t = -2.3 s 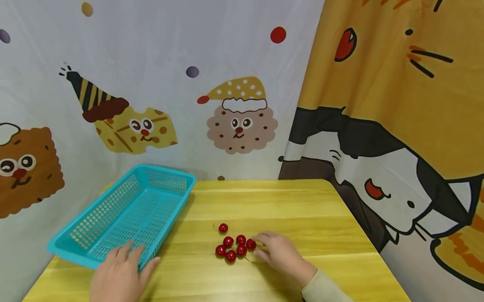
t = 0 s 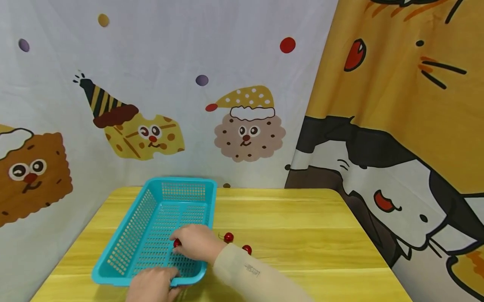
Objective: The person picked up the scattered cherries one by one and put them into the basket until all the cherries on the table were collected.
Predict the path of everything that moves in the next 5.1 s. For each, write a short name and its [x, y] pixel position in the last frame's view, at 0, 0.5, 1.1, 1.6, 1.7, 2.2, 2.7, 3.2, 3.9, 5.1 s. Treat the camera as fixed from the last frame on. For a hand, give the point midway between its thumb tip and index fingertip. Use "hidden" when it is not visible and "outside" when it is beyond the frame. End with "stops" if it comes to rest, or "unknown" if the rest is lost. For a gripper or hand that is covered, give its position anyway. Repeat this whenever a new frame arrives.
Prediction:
red cherry: [178, 243] hidden hidden hidden hidden hidden hidden [188, 250] stops
red cherry: [247, 250] [247, 250] [247, 250] [247, 250] [247, 250] [247, 250] [247, 250] [247, 250] [249, 252] [209, 214]
right hand: [172, 247] [179, 247] [182, 247] [182, 249] [182, 249] [183, 249] [172, 244] [233, 226] [249, 255] [205, 217]

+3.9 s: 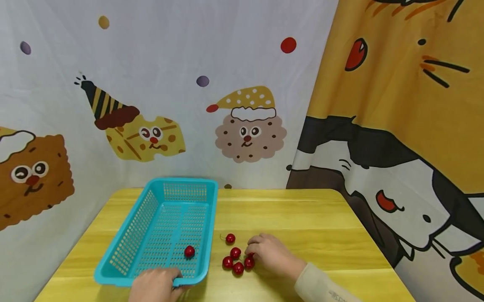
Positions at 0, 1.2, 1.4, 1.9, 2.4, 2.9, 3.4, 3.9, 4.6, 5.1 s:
red cherry: [250, 253] [210, 215] [185, 224] [179, 234] [178, 244] [181, 251] [182, 253] [181, 256] [162, 272] [162, 272]
left hand: [184, 289] [183, 291] [185, 288] [186, 288] [186, 288] [185, 288] [188, 290] [166, 277] stops
right hand: [251, 256] [206, 218] [182, 225] [174, 236] [173, 247] [180, 256] [181, 257] [179, 258] [174, 249] [233, 242]

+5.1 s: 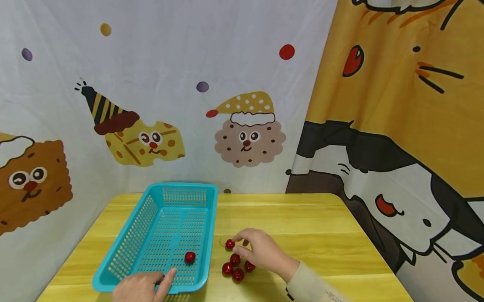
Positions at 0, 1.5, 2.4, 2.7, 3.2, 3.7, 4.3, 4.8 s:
red cherry: [250, 266] [261, 266] [256, 214] [237, 202] [194, 216] [174, 242] [176, 252] [176, 254]
left hand: [167, 282] [153, 285] stops
right hand: [232, 247] [256, 272] [252, 216] [232, 205] [190, 218] [168, 244] [172, 257] [172, 259]

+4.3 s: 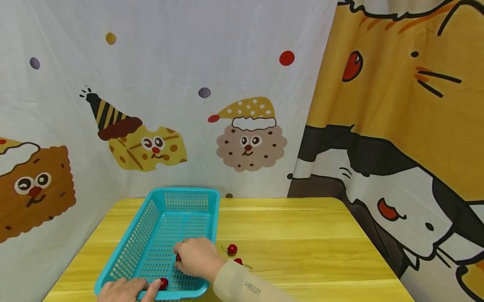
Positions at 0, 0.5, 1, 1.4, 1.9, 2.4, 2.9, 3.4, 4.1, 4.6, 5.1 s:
red cherry: [178, 257] [179, 259] [179, 259] [178, 259] [172, 262] [161, 265] stops
right hand: [174, 262] [174, 264] [175, 264] [175, 265] [175, 264] [175, 264] [175, 263] [175, 263] [185, 241] [230, 241] [233, 252]

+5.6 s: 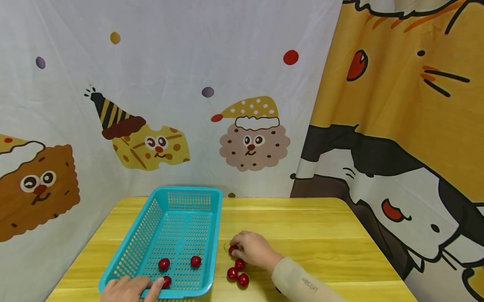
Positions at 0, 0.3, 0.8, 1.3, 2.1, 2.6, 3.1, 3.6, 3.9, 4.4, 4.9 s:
red cherry: [234, 250] [233, 250] [232, 250] [232, 250] [231, 233] [221, 227] [198, 236] [184, 254] [180, 261] [179, 268] [180, 273]
right hand: [232, 252] [231, 252] [229, 254] [229, 254] [228, 235] [217, 228] [194, 239] [179, 257] [175, 264] [174, 273] [173, 280]

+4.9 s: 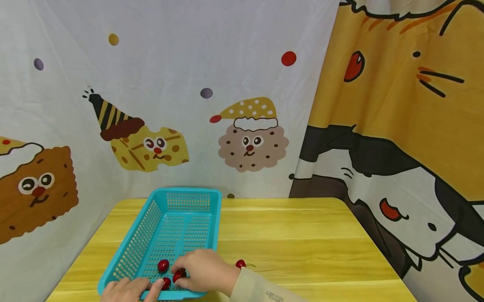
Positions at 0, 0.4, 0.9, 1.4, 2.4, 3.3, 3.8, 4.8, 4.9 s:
red cherry: [179, 274] [179, 277] [180, 278] [182, 277] [191, 274] stops
red cherry: [240, 264] [240, 264] [240, 264] [240, 264] hidden [242, 266] [242, 266] [251, 266] [251, 266]
right hand: [173, 282] [173, 284] [174, 285] [176, 283] [201, 257] [246, 273] [247, 271] stops

